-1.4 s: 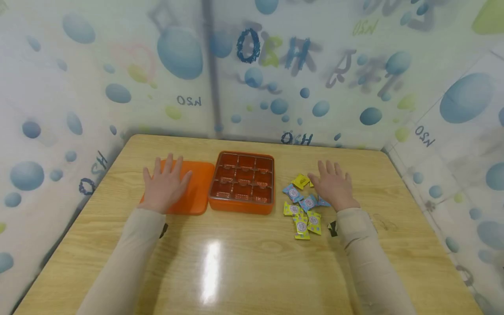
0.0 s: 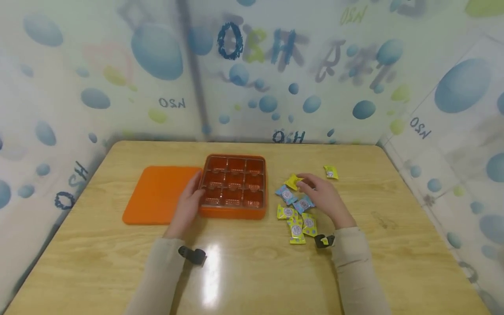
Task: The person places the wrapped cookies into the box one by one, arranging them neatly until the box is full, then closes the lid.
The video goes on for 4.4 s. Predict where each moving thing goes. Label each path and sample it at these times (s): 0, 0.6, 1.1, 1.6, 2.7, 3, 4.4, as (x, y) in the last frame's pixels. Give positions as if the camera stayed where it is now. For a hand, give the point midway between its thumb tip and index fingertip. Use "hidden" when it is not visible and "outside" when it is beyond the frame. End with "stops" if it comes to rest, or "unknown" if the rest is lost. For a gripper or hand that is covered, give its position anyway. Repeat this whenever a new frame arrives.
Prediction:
yellow wrapped cookie: (286, 213) (286, 213) (286, 213) (278, 206) (278, 206) (279, 205) (286, 196)
right hand: (293, 179) (285, 191) (277, 202) (269, 206) (272, 207) (273, 207) (281, 190)

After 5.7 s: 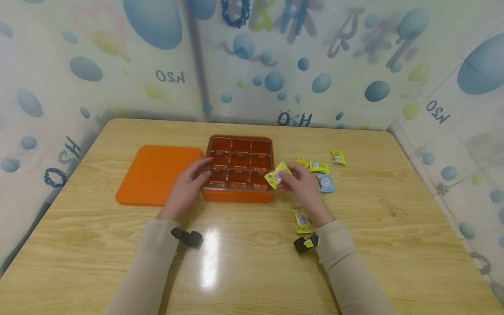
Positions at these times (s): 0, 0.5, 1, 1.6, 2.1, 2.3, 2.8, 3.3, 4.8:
yellow wrapped cookie: (277, 176) (273, 175) (269, 177) (267, 180) (265, 182) (265, 183) (262, 186) stops
right hand: (277, 168) (269, 171) (265, 175) (262, 178) (259, 180) stops

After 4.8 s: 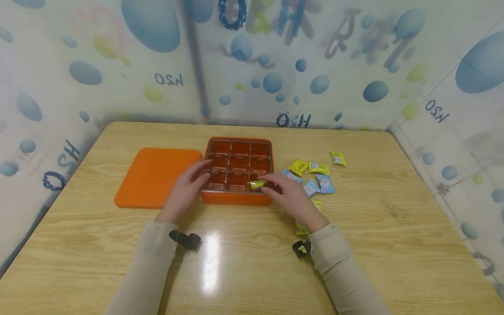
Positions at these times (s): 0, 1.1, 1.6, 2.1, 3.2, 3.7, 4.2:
right hand: (256, 184) (257, 184) (257, 184) (257, 184) (273, 177) (286, 183) (305, 193)

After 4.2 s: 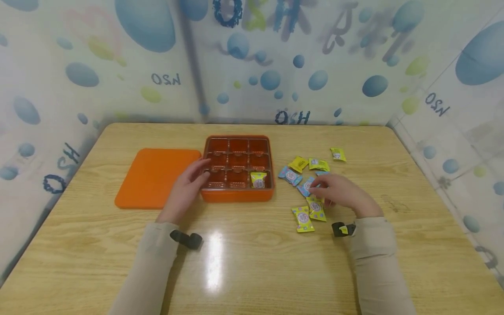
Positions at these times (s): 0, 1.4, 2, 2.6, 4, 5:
yellow wrapped cookie: (316, 208) (303, 203) (299, 199) (296, 193) (269, 164) (260, 157)
right hand: (305, 190) (294, 198) (290, 196) (287, 186) (269, 164) (260, 156)

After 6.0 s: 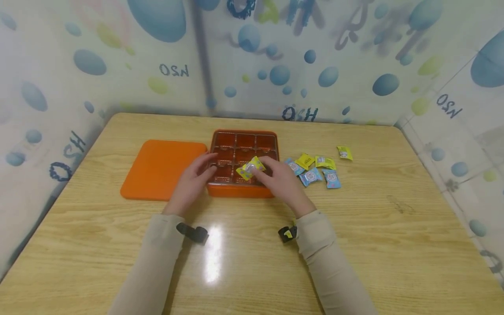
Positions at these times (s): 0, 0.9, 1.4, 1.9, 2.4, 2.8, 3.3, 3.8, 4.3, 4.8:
yellow wrapped cookie: (250, 168) (246, 172) (245, 174) stops
right hand: (248, 167) (244, 168) (243, 168) (245, 170) (242, 174) stops

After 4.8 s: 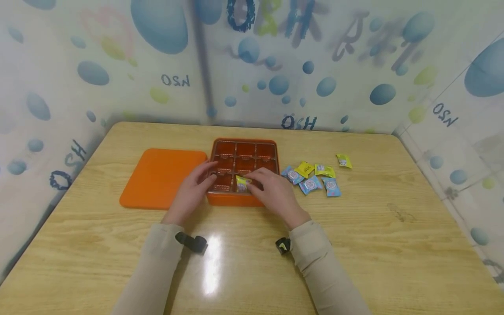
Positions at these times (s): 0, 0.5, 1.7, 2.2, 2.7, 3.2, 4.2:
right hand: (241, 181) (241, 181) (242, 182) (257, 172) (272, 180) (283, 196) (295, 231)

